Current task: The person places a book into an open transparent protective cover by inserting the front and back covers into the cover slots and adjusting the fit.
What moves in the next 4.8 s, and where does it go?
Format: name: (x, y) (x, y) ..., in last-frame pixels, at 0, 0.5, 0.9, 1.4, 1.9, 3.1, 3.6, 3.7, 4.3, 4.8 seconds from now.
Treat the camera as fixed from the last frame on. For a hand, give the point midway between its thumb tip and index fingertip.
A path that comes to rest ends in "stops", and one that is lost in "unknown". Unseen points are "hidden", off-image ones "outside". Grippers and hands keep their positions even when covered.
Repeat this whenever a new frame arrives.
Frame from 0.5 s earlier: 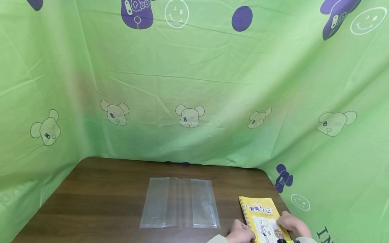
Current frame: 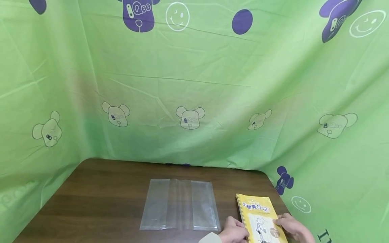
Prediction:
yellow paperback book: (261, 219) (247, 212) (231, 207) (210, 203) (199, 200) stops

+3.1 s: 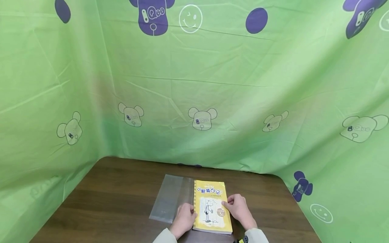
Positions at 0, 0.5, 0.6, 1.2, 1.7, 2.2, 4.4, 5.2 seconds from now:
yellow paperback book: (211, 206) (211, 206) (211, 206) (210, 206) (210, 206) (208, 205) (198, 200) (200, 202)
transparent plastic book cover: (184, 198) (184, 198) (184, 198) (184, 198) (184, 198) (181, 201) hidden (158, 185)
left hand: (199, 217) (200, 223) (200, 226) (197, 225) (192, 204) (180, 200) unknown
right hand: (229, 205) (229, 206) (229, 207) (229, 208) (229, 203) (220, 192) (172, 196) (180, 201)

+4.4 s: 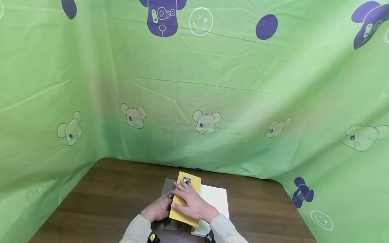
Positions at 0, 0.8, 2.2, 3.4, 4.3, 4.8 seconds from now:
right hand: (174, 200) (182, 205) (186, 208) unknown

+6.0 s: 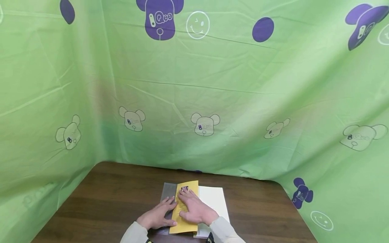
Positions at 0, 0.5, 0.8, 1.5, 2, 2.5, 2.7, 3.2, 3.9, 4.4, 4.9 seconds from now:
yellow paperback book: (199, 209) (196, 209) (196, 208) (195, 209) (194, 209) (193, 209) (193, 209) (192, 210) stops
transparent plastic book cover: (169, 193) (166, 194) (166, 194) (170, 196) (170, 198) (168, 199) (167, 199) (166, 199) (166, 199) (166, 200) hidden
right hand: (182, 205) (180, 205) (186, 206) (193, 207) (191, 208) stops

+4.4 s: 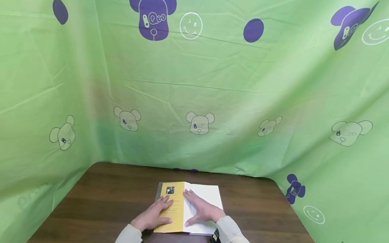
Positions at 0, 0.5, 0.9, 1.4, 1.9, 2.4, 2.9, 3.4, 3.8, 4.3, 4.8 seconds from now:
yellow paperback book: (188, 208) (185, 207) (184, 208) (185, 209) (185, 208) (185, 208) (187, 207) (183, 207) (182, 206) (179, 205) (177, 202)
transparent plastic book cover: (159, 191) hidden hidden hidden hidden hidden (204, 213) stops
left hand: (176, 214) (177, 214) (176, 215) (176, 216) (176, 216) (176, 216) (176, 216) (175, 216) (174, 210) (168, 187) (163, 179)
right hand: (188, 210) (185, 211) (188, 206) (216, 202) (219, 208) (222, 204) (218, 197) (202, 189) (196, 188) (193, 189) (193, 189)

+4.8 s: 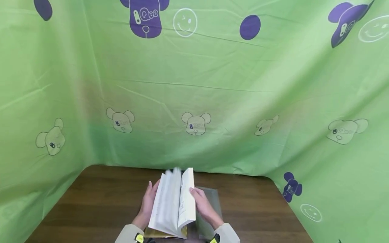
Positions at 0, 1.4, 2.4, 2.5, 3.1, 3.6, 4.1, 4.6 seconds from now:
transparent plastic book cover: (207, 216) (207, 216) (207, 216) (207, 216) (207, 216) (198, 214) stops
left hand: (159, 182) (155, 186) (181, 189) (185, 189) (188, 187) (188, 192) (191, 194) (197, 195)
right hand: (190, 192) (192, 192) (193, 188) (192, 188) (192, 194) (208, 217) (211, 220) (211, 220)

